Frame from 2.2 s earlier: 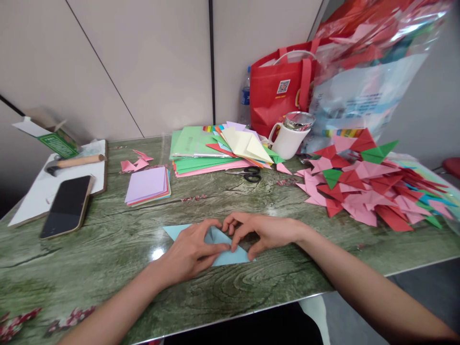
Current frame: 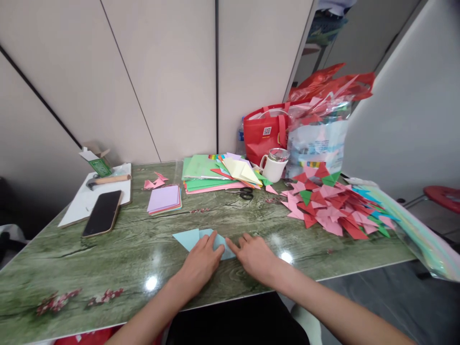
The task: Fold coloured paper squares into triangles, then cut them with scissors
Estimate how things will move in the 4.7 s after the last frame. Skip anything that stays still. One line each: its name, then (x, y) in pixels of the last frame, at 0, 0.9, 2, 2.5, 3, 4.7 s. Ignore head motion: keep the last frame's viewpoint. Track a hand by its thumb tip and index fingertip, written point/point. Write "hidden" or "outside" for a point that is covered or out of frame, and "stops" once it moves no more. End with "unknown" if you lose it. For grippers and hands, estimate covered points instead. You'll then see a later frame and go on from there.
light blue folded paper: (204, 241) (202, 238) (223, 182) (223, 182) (223, 182) hidden
stack of folded coloured papers: (239, 171) (239, 171) (234, 170) (233, 170) (233, 171) (209, 184)
left hand: (213, 254)/(221, 252) (214, 256)/(223, 246) (114, 203)/(95, 203) (114, 199)/(94, 204) (116, 200)/(84, 202) unknown
right hand: (240, 252)/(227, 241) (231, 250)/(226, 240) (238, 175)/(242, 168) (238, 172)/(240, 169) (242, 171)/(243, 169) (224, 197)/(221, 185)

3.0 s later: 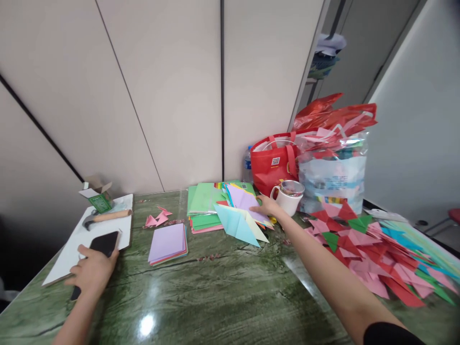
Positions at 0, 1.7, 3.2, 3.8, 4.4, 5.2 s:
light blue folded paper: (236, 223) hidden (223, 271) (227, 272) (223, 273) (222, 265)
stack of folded coloured papers: (245, 205) (224, 230) (234, 297) (238, 297) (230, 306) (225, 281)
black-handled scissors: (261, 235) (261, 235) (261, 235) (261, 235) (254, 243) outside
right hand: (254, 204)/(255, 200) (239, 241)/(235, 226) (224, 266)/(226, 238) (235, 252)/(233, 244) (258, 243)/(256, 241) outside

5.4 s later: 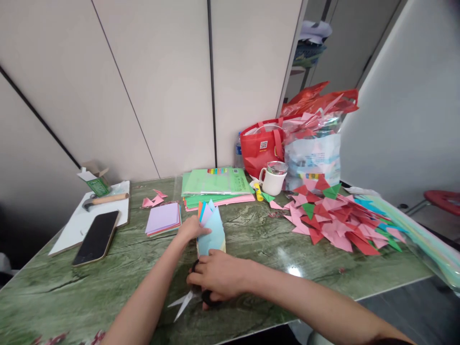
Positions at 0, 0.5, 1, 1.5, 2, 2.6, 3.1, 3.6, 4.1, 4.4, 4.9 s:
light blue folded paper: (216, 232) (227, 222) (211, 210) (189, 208) (182, 209) (215, 206) (213, 208) (206, 186) (206, 197) stops
stack of folded coloured papers: (219, 239) (233, 227) (236, 204) stops
black-handled scissors: (195, 291) (249, 257) (259, 217) (236, 249) (247, 227) (245, 217) (244, 219) (222, 236) (224, 231) stops
right hand: (204, 305)/(193, 284) (256, 269)/(246, 250) (248, 213)/(257, 209) (230, 241)/(231, 236) (243, 227)/(241, 223) (238, 206)/(242, 204) (236, 209)/(244, 206) (205, 252)/(210, 237) (211, 245)/(211, 236) stops

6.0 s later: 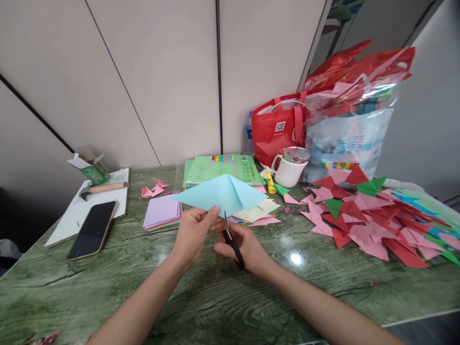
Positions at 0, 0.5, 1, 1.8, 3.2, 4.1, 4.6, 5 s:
left hand: (227, 208)/(221, 224) (227, 209)/(217, 226) (226, 208)/(215, 224) (227, 209)/(218, 225) (220, 205)/(213, 198) stops
right hand: (213, 249)/(214, 234) (213, 249)/(215, 237) (213, 249)/(216, 239) (213, 248)/(220, 243) (213, 253)/(217, 240) (212, 255)/(217, 243) stops

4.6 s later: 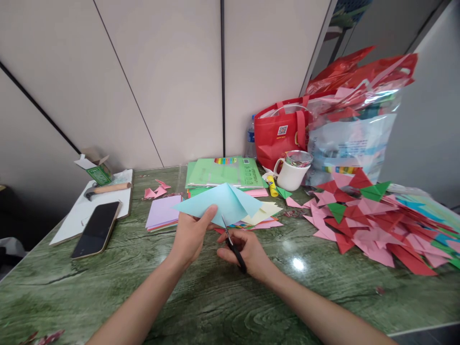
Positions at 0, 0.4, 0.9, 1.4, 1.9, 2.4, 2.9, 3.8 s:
left hand: (221, 205)/(214, 196) (221, 205)/(213, 198) (225, 209)/(217, 205) (227, 211)/(219, 209) (227, 210)/(220, 207) (221, 205)/(217, 202) (218, 203)/(212, 201) (219, 205)/(214, 203)
right hand: (214, 254)/(220, 247) (214, 252)/(219, 248) (214, 254)/(220, 241) (214, 253)/(221, 243) (215, 253)/(223, 245) (216, 250)/(224, 240) (217, 267)/(220, 238) (217, 251)/(228, 246)

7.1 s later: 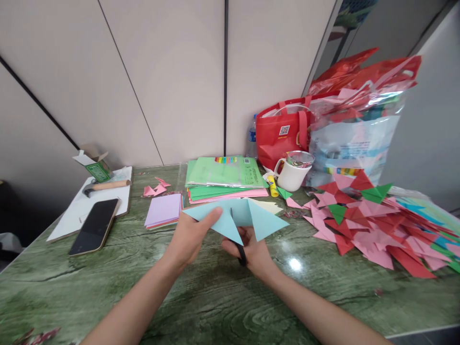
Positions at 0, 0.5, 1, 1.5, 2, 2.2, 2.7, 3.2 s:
light blue folded paper: (234, 215) (235, 216) (236, 215) (214, 207) (216, 212) (218, 215) (225, 220) (228, 219)
black-handled scissors: (241, 251) (242, 252) (243, 253) (232, 247) (231, 246) (232, 247) (238, 247) (240, 248)
left hand: (225, 208)/(221, 206) (226, 213)/(220, 222) (228, 213)/(224, 220) (213, 199)/(208, 203) (214, 201)/(209, 204) (218, 203)/(214, 205) (227, 208)/(222, 213) (228, 208)/(222, 228)
right hand: (220, 242)/(229, 234) (219, 243)/(229, 232) (220, 242)/(229, 235) (216, 254)/(223, 242) (219, 259)/(213, 221) (217, 256)/(215, 219) (216, 252)/(219, 236) (217, 250)/(221, 237)

